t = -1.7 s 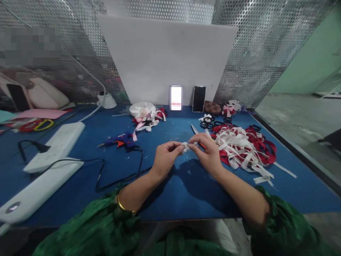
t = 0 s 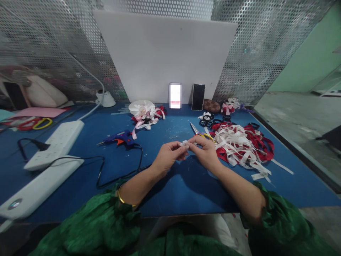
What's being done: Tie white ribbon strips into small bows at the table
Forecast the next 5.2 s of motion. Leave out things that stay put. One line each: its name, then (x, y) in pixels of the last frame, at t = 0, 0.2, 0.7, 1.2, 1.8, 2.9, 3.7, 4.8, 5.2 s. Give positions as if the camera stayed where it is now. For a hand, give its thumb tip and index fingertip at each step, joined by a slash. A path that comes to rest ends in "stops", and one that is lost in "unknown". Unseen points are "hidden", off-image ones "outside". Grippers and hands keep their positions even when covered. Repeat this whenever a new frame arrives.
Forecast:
small white ribbon bow: (185, 144) (185, 144) (189, 147) (185, 144) (184, 146) (181, 143) (184, 151) (184, 146) (183, 146)
left hand: (189, 146)/(188, 150) (190, 148)/(189, 153) (189, 151)/(192, 154) (183, 142)/(182, 145) (186, 144)/(184, 145) (183, 140)/(182, 144) (191, 150)/(187, 154) (183, 144)/(183, 145) (182, 143)/(183, 145)

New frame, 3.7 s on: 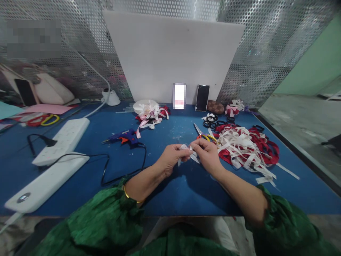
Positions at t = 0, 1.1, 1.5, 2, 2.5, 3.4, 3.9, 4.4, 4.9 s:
small white ribbon bow: (189, 151) (188, 146) (188, 147) (187, 146) (188, 146) (189, 145) (188, 147) (189, 145) (188, 144)
left hand: (196, 151)/(191, 154) (187, 144)/(187, 146) (186, 143)/(187, 146) (187, 141)/(185, 146) (191, 145)/(189, 149) (189, 141)/(189, 146) (189, 144)/(188, 146) (188, 142)/(187, 145) (187, 140)/(186, 144)
right hand: (193, 145)/(191, 149) (188, 147)/(192, 152) (188, 149)/(193, 153) (189, 144)/(190, 151) (192, 142)/(190, 144) (191, 143)/(192, 146) (187, 148)/(191, 153) (187, 151)/(187, 150) (188, 147)/(187, 154)

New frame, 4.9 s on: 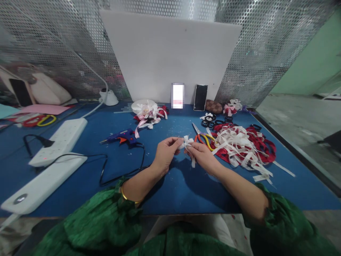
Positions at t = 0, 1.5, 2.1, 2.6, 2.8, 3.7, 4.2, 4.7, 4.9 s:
small white ribbon bow: (186, 143) (184, 142) (185, 142) (184, 142) (187, 143) (190, 147) (189, 145) (190, 145) (193, 148)
left hand: (185, 140)/(184, 143) (187, 143)/(184, 148) (187, 144)/(184, 148) (187, 145)/(183, 148) (187, 145)/(184, 148) (192, 147)/(190, 151) (191, 148)/(188, 152) (189, 145)/(188, 148) (192, 148)/(190, 153)
right hand: (186, 146)/(186, 153) (183, 149)/(183, 157) (183, 150)/(184, 157) (185, 154)/(185, 159) (189, 144)/(187, 147) (192, 141)/(194, 145) (189, 144)/(190, 146) (191, 142)/(192, 147) (192, 141)/(193, 145)

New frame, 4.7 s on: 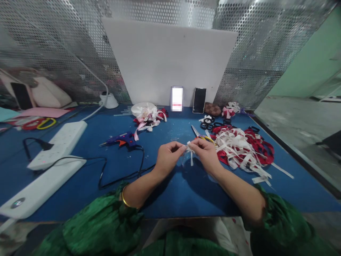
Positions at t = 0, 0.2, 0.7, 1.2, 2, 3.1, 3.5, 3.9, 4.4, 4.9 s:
left hand: (188, 148)/(187, 151) (191, 151)/(189, 155) (188, 147)/(187, 149) (191, 150)/(188, 155) (185, 145)/(184, 150) (191, 149)/(188, 155) (187, 145)/(185, 151) (184, 143)/(184, 144) (183, 145)/(184, 146) (182, 141)/(183, 144)

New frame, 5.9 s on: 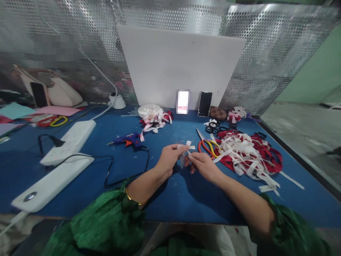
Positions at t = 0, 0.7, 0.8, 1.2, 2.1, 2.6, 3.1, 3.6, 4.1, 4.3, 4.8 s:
scissors with red and yellow handles: (205, 142) (205, 142) (205, 142) (205, 142) (205, 142) (205, 142) (204, 143) (203, 145) (203, 154) (203, 154) (208, 160)
white ribbon strip: hidden hidden hidden hidden hidden hidden (213, 137) (213, 137) (213, 139) (214, 139) (195, 141)
left hand: (191, 146)/(188, 152) (194, 149)/(192, 152) (194, 150)/(193, 154) (193, 149)/(189, 154) (194, 148)/(190, 154) (189, 147)/(190, 150) (195, 157)/(194, 160) (195, 158)/(195, 163) (194, 163)/(195, 155) (195, 167)/(195, 160) (194, 156)/(194, 139)
right hand: (187, 156)/(186, 164) (185, 159)/(186, 154) (185, 159)/(184, 157) (188, 155)/(190, 166) (193, 149)/(195, 151) (212, 134)/(209, 138) (206, 149)/(209, 146) (206, 149)/(210, 147) (212, 146)/(218, 144) (218, 145)/(219, 145) (199, 152)/(198, 154)

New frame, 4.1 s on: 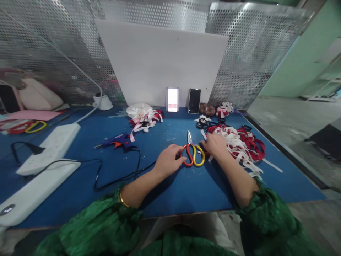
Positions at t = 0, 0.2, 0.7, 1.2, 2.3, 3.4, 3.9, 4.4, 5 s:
white ribbon strip: (204, 134) (204, 134) (184, 137) (185, 148) (183, 144) (183, 144) (184, 145) (181, 150) (183, 143)
left hand: (185, 158)/(186, 151) (186, 162)/(186, 155) (184, 151)/(184, 135) (183, 146)/(183, 152) (165, 128)/(168, 134) (184, 145)/(185, 146) (182, 146)/(182, 148) (183, 143)/(188, 154) (185, 145)/(184, 150)
right hand: (202, 141)/(208, 139) (208, 139)/(209, 140) (189, 147)/(188, 149) (188, 147)/(190, 151) (202, 132)/(202, 126) (185, 146)/(184, 150) (189, 144)/(189, 147) (191, 150)/(187, 150) (189, 146)/(186, 145)

